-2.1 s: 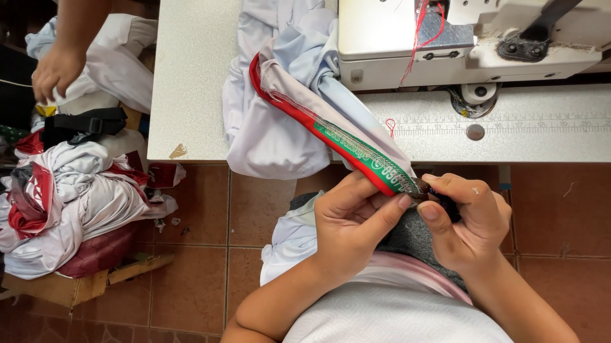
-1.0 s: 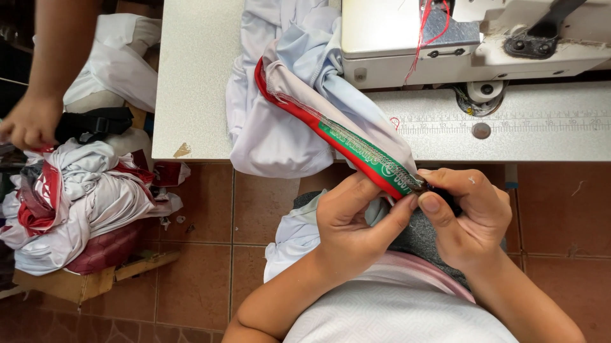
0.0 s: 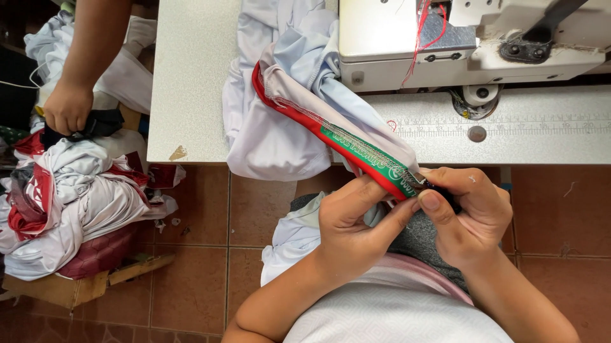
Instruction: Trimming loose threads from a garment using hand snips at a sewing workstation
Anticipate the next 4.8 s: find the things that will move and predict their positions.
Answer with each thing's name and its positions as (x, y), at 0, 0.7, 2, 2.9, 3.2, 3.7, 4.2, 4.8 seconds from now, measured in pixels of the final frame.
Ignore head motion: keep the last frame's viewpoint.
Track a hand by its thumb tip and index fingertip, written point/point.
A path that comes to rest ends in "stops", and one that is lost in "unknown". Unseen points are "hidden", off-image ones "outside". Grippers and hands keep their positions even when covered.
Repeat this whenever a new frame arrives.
dark thread snips: (435, 191) (428, 187) (427, 186) (422, 184) (425, 183) (425, 182) (421, 179) (426, 182)
left hand: (416, 199)/(412, 182) (408, 194)/(409, 185) (397, 189)/(402, 178) (393, 188)/(397, 176) (405, 193)/(403, 187) (405, 192)/(405, 183) (393, 189)/(400, 177) (404, 191)/(400, 181)
right hand: (429, 194)/(432, 179) (430, 191)/(430, 185) (425, 190)/(426, 178) (421, 190)/(420, 178) (421, 186)/(420, 175) (423, 186)/(422, 172) (425, 184)/(423, 182) (421, 188)/(425, 174)

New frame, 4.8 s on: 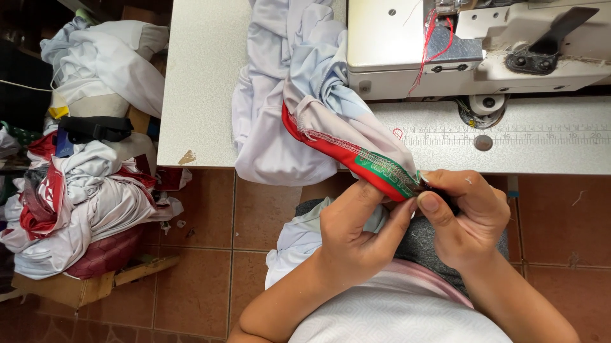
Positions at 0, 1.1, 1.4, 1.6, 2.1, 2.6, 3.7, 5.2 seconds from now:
white jersey with red hem: (308, 110) (310, 108) (308, 109) (308, 108) (311, 108) (310, 108) (311, 110) (322, 94)
left hand: (410, 199)/(407, 190) (409, 198)/(407, 185) (410, 200)/(406, 186) (412, 201)/(410, 187) (415, 200)/(418, 187) (407, 195)/(409, 185) (409, 196)/(412, 185) (175, 38)/(155, 29)
right hand: (427, 196)/(431, 183) (428, 197)/(427, 182) (428, 195)/(428, 181) (429, 195)/(430, 181) (431, 186)/(431, 190) (426, 191)/(423, 178) (426, 190)/(425, 180) (570, 175)/(582, 179)

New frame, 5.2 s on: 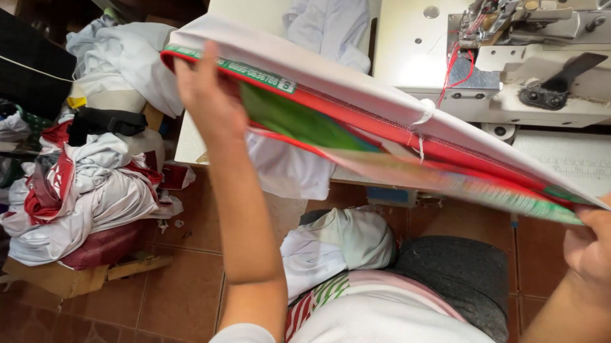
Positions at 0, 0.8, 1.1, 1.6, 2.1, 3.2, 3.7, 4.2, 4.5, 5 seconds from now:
white jersey with red hem: (344, 110) (335, 117) (323, 118) (322, 116) (320, 117) (327, 117) (337, 130) (335, 104) (332, 132) (330, 148)
dark thread snips: hidden (420, 191) (394, 180) (392, 183) (404, 169) (471, 179) (494, 220) (516, 260) (530, 283) (493, 295)
left hand: (216, 46)/(196, 35) (385, 173)/(384, 175) (373, 184)/(374, 182) (369, 187)/(368, 187) (365, 177)/(358, 181) (288, 124)/(262, 88) (306, 148)/(278, 118) (204, 79)/(215, 57) (245, 112)/(233, 98) (366, 209)/(363, 217)
right hand: (574, 208)/(584, 213) (421, 201)/(427, 190) (394, 182)/(403, 178) (390, 186)/(400, 182) (400, 174)/(411, 172) (436, 167)/(447, 165) (564, 189)/(558, 176) unknown

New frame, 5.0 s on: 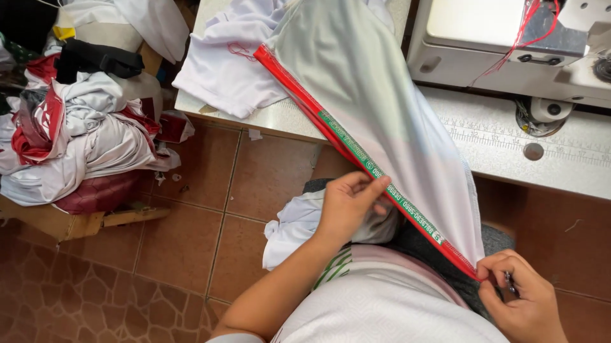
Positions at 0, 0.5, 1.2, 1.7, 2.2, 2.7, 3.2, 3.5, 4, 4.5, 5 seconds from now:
white jersey with red hem: (353, 110) (347, 101) (328, 88) (344, 81) (355, 57) (354, 59) (356, 59) (356, 60) (360, 56) stops
dark thread snips: (510, 282) (509, 256) (438, 186) (444, 189) (473, 170) (468, 165) (460, 151) (459, 151) (456, 146) (456, 152) (457, 152)
left hand: (387, 181)/(382, 189) (382, 173)/(371, 153) (397, 180)/(397, 167) (416, 187)/(418, 174) (445, 169)/(439, 140) (445, 166)/(439, 138) (447, 158)/(440, 129) (450, 159)/(443, 127) (452, 158)/(449, 135) (449, 158)/(445, 134) (453, 161)/(448, 135)
right hand: (489, 283)/(506, 294) (492, 265)/(496, 263) (424, 191)/(439, 170) (436, 192)/(465, 184) (468, 166)/(501, 170) (464, 160)/(490, 170) (465, 151)/(487, 162) (465, 150)/(489, 156) (464, 147)/(480, 156) (460, 155)/(487, 158) (463, 152)/(485, 163)

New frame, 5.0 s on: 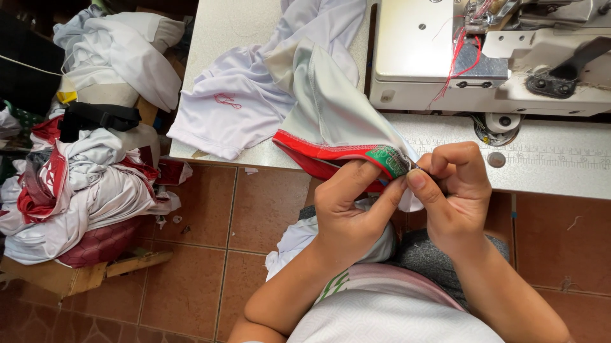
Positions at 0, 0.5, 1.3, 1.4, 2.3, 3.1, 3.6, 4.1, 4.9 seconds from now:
white jersey with red hem: (317, 100) (317, 106) (324, 116) (324, 116) (325, 115) (326, 114) (328, 114) stops
dark thread snips: (416, 169) (450, 189) (432, 204) (432, 204) (435, 200) (433, 194) (428, 192) (422, 190) (421, 188)
left hand: (407, 178)/(397, 157) (380, 176)/(379, 170) (403, 202)/(403, 184) (405, 202)/(404, 185) (408, 206)/(408, 190) (411, 204)/(409, 185) (402, 197)/(407, 186) (410, 201)/(404, 185) (406, 196)/(403, 189)
right hand: (421, 168)/(441, 175) (440, 199)/(443, 178) (422, 203)/(429, 193) (422, 202)/(430, 192) (423, 201)/(428, 189) (423, 196)/(427, 185) (423, 196)/(425, 187) (421, 195)/(432, 185) (421, 195)/(451, 189)

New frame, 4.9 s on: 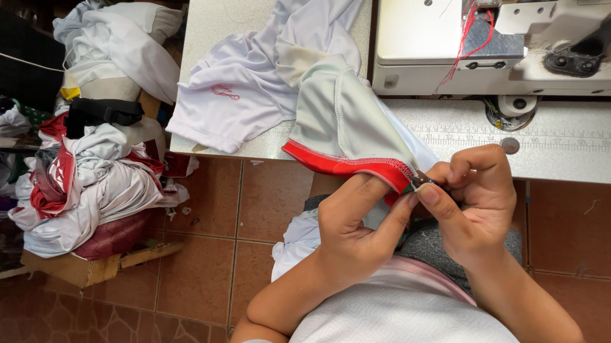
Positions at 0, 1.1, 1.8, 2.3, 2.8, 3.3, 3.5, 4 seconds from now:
dark thread snips: (427, 181) (418, 174) (417, 178) (432, 191) stops
left hand: (409, 191)/(407, 184) (412, 192)/(407, 192) (408, 189)/(402, 188) (393, 185)/(396, 180) (398, 194)/(399, 185) (401, 195)/(400, 187) (400, 198)/(398, 194) (394, 194)/(394, 184)
right hand: (426, 188)/(459, 181) (425, 180)/(453, 183) (421, 183)/(449, 176) (423, 196)/(446, 172) (424, 197)/(434, 184) (420, 190)/(426, 179) (421, 194)/(428, 179) (418, 197)/(429, 183)

